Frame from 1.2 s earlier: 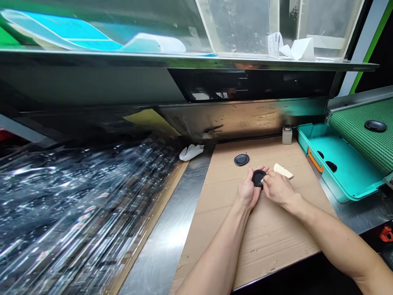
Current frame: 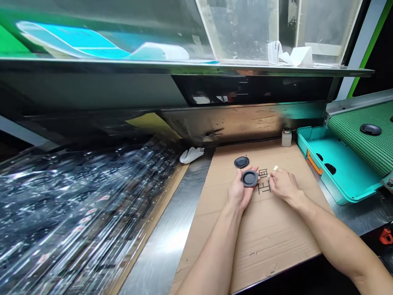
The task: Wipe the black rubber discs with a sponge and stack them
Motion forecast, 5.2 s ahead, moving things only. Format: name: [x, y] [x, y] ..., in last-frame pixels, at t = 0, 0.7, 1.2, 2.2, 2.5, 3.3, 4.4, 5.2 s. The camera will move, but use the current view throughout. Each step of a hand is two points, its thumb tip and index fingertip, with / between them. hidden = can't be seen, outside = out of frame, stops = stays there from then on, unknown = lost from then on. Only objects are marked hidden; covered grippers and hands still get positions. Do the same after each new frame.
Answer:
black rubber disc: [249, 179] [256, 175] [256, 179] [260, 181] [258, 181] [256, 177] [254, 176] [254, 185]
cream half-round sponge: [276, 169] [252, 179] [263, 173] [265, 171] [262, 176] [274, 170] stops
white cloth: [264, 180] [276, 209] stops
left hand: [240, 170]/[252, 168] [248, 170]/[258, 167] [250, 170]/[260, 168] [252, 173]/[261, 170] [251, 173]/[262, 170] [250, 172]/[258, 165] [259, 174]/[247, 161] [256, 175]/[256, 178]
right hand: [270, 178]/[270, 181] [254, 185]/[252, 175] [262, 178]/[262, 165] [264, 173]/[265, 167] [262, 176]/[262, 169] [275, 169]/[275, 164] [274, 171]/[275, 166] [274, 171]/[275, 168]

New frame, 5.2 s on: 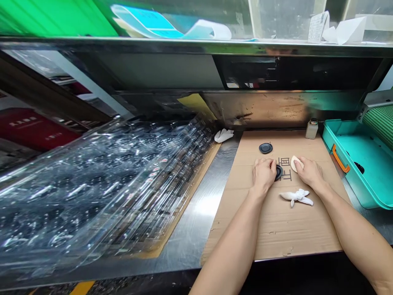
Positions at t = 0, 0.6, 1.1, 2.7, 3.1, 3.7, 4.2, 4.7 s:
black rubber disc: [278, 172] [277, 175] [266, 164] [256, 176] stops
black rubber disc: outside outside outside outside [352, 142] [278, 166] [280, 169] [281, 171]
cream half-round sponge: [295, 164] [295, 165] [296, 165] hidden hidden [285, 164] [287, 158] [288, 159]
left hand: [280, 163]/[280, 166] [287, 182]/[282, 171] [273, 165]/[268, 154] [384, 134]/[366, 138] [338, 138]/[335, 141] [277, 158]/[284, 160] stops

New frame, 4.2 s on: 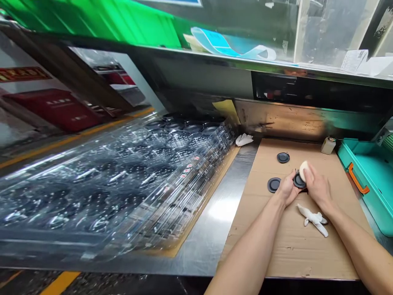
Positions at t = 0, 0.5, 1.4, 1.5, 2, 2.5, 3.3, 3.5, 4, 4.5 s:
cream half-round sponge: [303, 170] [304, 171] [305, 189] [310, 183] [306, 174] [302, 176] [319, 180] [324, 181] stops
white cloth: [314, 219] [314, 219] [314, 219] [314, 219] [314, 219] [314, 219] [314, 219] [302, 207] [299, 193] [296, 181]
right hand: [305, 174]/[308, 166] [305, 176]/[306, 168] [305, 186]/[300, 184] [309, 183]/[304, 178] [308, 176]/[307, 170] [304, 179]/[302, 172] [311, 182]/[313, 181] [302, 209]/[306, 211] [302, 181]/[297, 176] [300, 186]/[295, 182]

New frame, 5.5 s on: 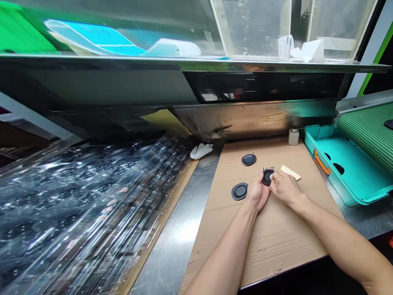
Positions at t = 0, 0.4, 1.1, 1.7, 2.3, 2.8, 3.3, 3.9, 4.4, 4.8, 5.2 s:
black rubber disc: [268, 177] [268, 176] [264, 177] [259, 181] [269, 187] [270, 188] [273, 190] [259, 182] [264, 179] [273, 182] [271, 180]
white cloth: [271, 178] [266, 180] [282, 171] [281, 172] [270, 176] [269, 178] [274, 177] [280, 176] [276, 174] [280, 144] hidden
left hand: [263, 170]/[271, 167] [265, 170]/[272, 167] [255, 170]/[263, 165] [249, 172]/[265, 174] [259, 168]/[274, 182] [264, 170]/[275, 189] [267, 171]/[278, 190] [257, 178]/[269, 175] [258, 171]/[271, 173] [268, 170]/[277, 174] [273, 171]/[282, 178]
right hand: [272, 180]/[270, 179] [269, 182]/[267, 184] [281, 171]/[281, 171] [279, 164]/[278, 167] [270, 177]/[268, 180] [272, 180]/[273, 183] [275, 180]/[275, 182] [275, 168]/[276, 174] [274, 173]/[273, 175] [279, 140]/[281, 143] [297, 125]/[298, 126]

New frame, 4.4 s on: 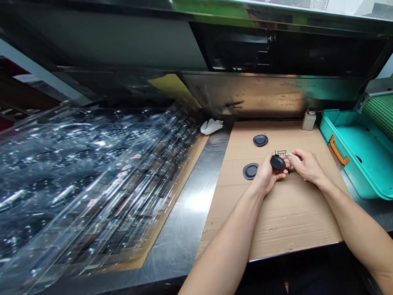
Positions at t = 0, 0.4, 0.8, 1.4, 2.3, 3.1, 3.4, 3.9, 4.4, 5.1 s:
black rubber disc: [278, 162] [288, 166] [286, 164] [283, 162] [286, 168] [287, 170] [288, 171] [277, 163] [279, 164] [289, 174]
white cloth: [291, 158] [295, 127] hidden hidden [286, 159] [292, 161] [291, 161] [300, 154] [291, 159] [295, 165]
left hand: [272, 153]/[285, 157] [284, 153]/[292, 159] [289, 155]/[297, 163] [274, 146]/[290, 156] [283, 152]/[291, 174] [288, 155]/[291, 175] [288, 156]/[293, 175] [272, 155]/[287, 160] [274, 154]/[289, 162] [291, 157]/[293, 177]
right hand: [290, 157]/[288, 159] [297, 123]/[298, 126] [316, 109]/[317, 110] unknown

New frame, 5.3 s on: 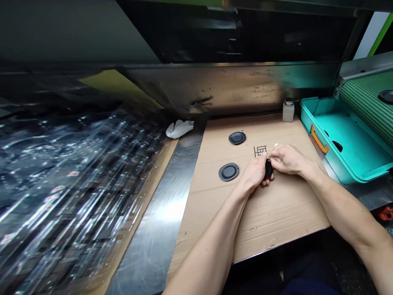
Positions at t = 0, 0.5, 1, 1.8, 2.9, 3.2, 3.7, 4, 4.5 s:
black rubber disc: [268, 169] [256, 160] [258, 160] [256, 159] [253, 154] [254, 153] [259, 150] [259, 150] [252, 157]
cream half-round sponge: [276, 147] [276, 147] [276, 147] [276, 147] [279, 152] [272, 158] [255, 152] [257, 155] [277, 141]
white cloth: [269, 157] [275, 140] [269, 148] [258, 160] [279, 171] stops
left hand: [268, 152]/[273, 170] [251, 151]/[267, 157] [249, 145]/[261, 156] [249, 149]/[264, 151] [242, 147]/[256, 144] [244, 147]/[253, 143] [245, 147]/[257, 141] [250, 148]/[262, 142] [244, 148]/[258, 146]
right hand: [273, 160]/[275, 166] [275, 138]/[272, 140] [259, 157]/[262, 159] [260, 161]/[258, 163] [281, 154]/[280, 149] [270, 163]/[272, 151] [258, 158]/[258, 150] [259, 160]/[257, 153] [275, 146]/[277, 136]

